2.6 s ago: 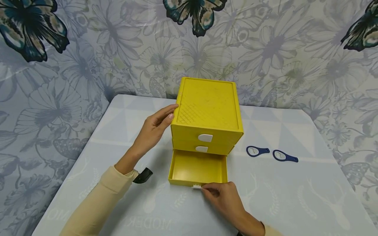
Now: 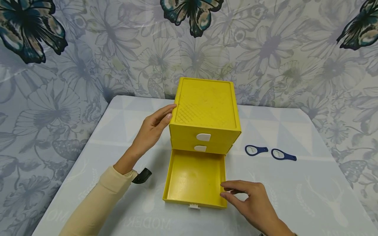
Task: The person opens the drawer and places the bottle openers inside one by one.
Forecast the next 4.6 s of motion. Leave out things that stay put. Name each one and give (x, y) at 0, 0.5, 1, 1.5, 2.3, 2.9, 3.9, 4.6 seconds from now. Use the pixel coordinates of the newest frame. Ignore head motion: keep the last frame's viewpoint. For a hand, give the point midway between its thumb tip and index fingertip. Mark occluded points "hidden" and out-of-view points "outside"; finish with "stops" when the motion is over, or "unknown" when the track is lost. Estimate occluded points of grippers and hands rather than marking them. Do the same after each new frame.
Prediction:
blue bottle opener: (283, 155) (283, 155) (283, 155) (283, 155) (280, 154) (281, 154) (275, 151) (251, 160)
right hand: (220, 192) (247, 168) (267, 160) (278, 156) (275, 157) (275, 158) (269, 154) (245, 165)

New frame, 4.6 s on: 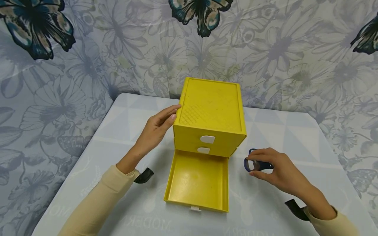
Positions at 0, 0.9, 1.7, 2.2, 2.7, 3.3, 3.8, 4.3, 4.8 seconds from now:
blue bottle opener: (257, 165) (212, 177) (191, 176) (185, 178) (182, 177) (180, 177) (182, 178) stops
right hand: (249, 169) (206, 182) (185, 181) (180, 182) (177, 181) (174, 180) (177, 180) (191, 180) (211, 178)

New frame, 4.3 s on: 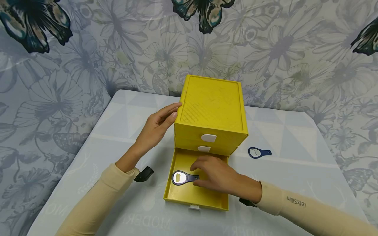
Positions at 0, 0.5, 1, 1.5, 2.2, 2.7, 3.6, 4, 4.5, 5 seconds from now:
blue bottle opener: (259, 153) (259, 153) (259, 153) (259, 153) (260, 153) (259, 152) (259, 152) (259, 153) (258, 153) (250, 157)
right hand: (192, 179) (211, 178) (239, 171) (258, 158) (256, 153) (255, 153) (254, 154) (254, 154) (252, 154) (244, 159)

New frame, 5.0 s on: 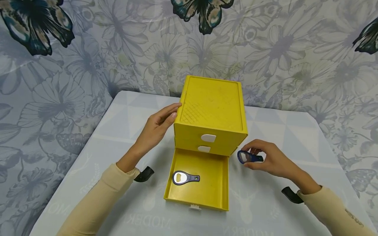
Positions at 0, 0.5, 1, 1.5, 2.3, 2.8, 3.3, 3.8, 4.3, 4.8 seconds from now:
blue bottle opener: (250, 157) (239, 164) (229, 173) (213, 173) (208, 170) stops
right hand: (244, 159) (234, 166) (221, 174) (206, 175) (204, 171) (204, 172) (206, 192) (203, 220) (204, 220) (200, 217)

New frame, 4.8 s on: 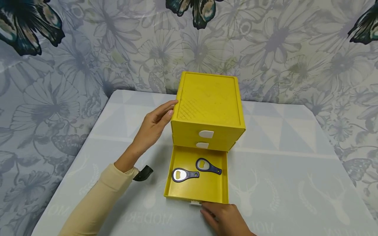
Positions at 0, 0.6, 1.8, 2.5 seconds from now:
yellow plastic drawer: (198, 176) (198, 173) (199, 156) (199, 152)
right hand: (199, 213) (200, 207) (203, 166) (203, 157)

